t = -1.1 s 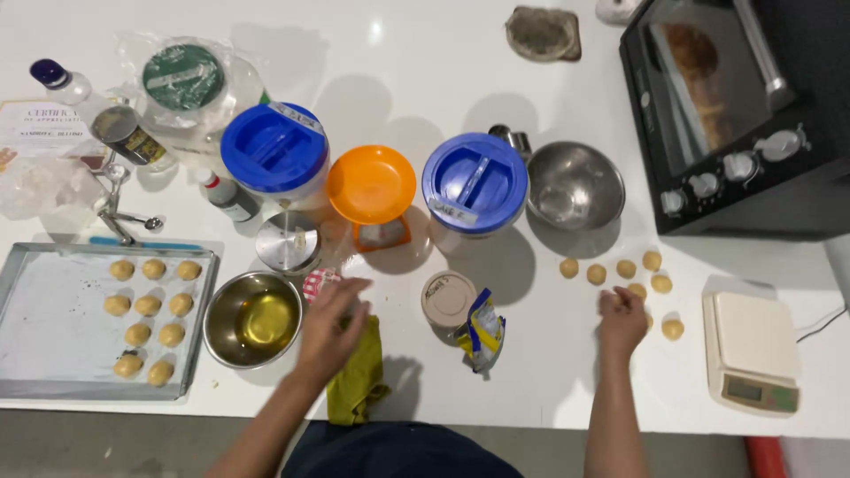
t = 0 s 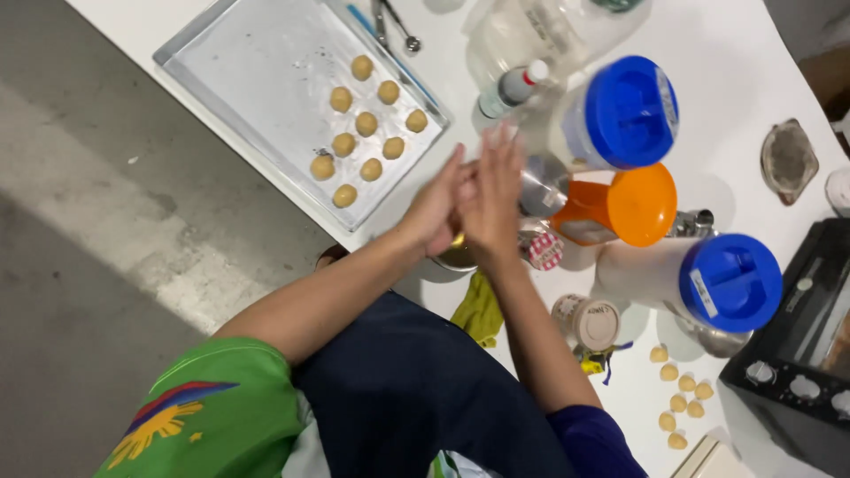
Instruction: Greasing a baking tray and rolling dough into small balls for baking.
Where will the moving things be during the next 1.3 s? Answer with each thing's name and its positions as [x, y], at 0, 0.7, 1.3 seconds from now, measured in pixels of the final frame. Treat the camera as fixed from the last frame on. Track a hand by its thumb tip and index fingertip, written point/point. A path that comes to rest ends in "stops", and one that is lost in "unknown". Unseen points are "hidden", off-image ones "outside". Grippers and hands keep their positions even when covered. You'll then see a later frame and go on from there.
left hand: [465, 157]/[500, 162] [323, 132]/[313, 112] [307, 119]/[300, 101]
right hand: [457, 181]/[480, 129] [424, 120]/[418, 108] [562, 214]/[548, 198]

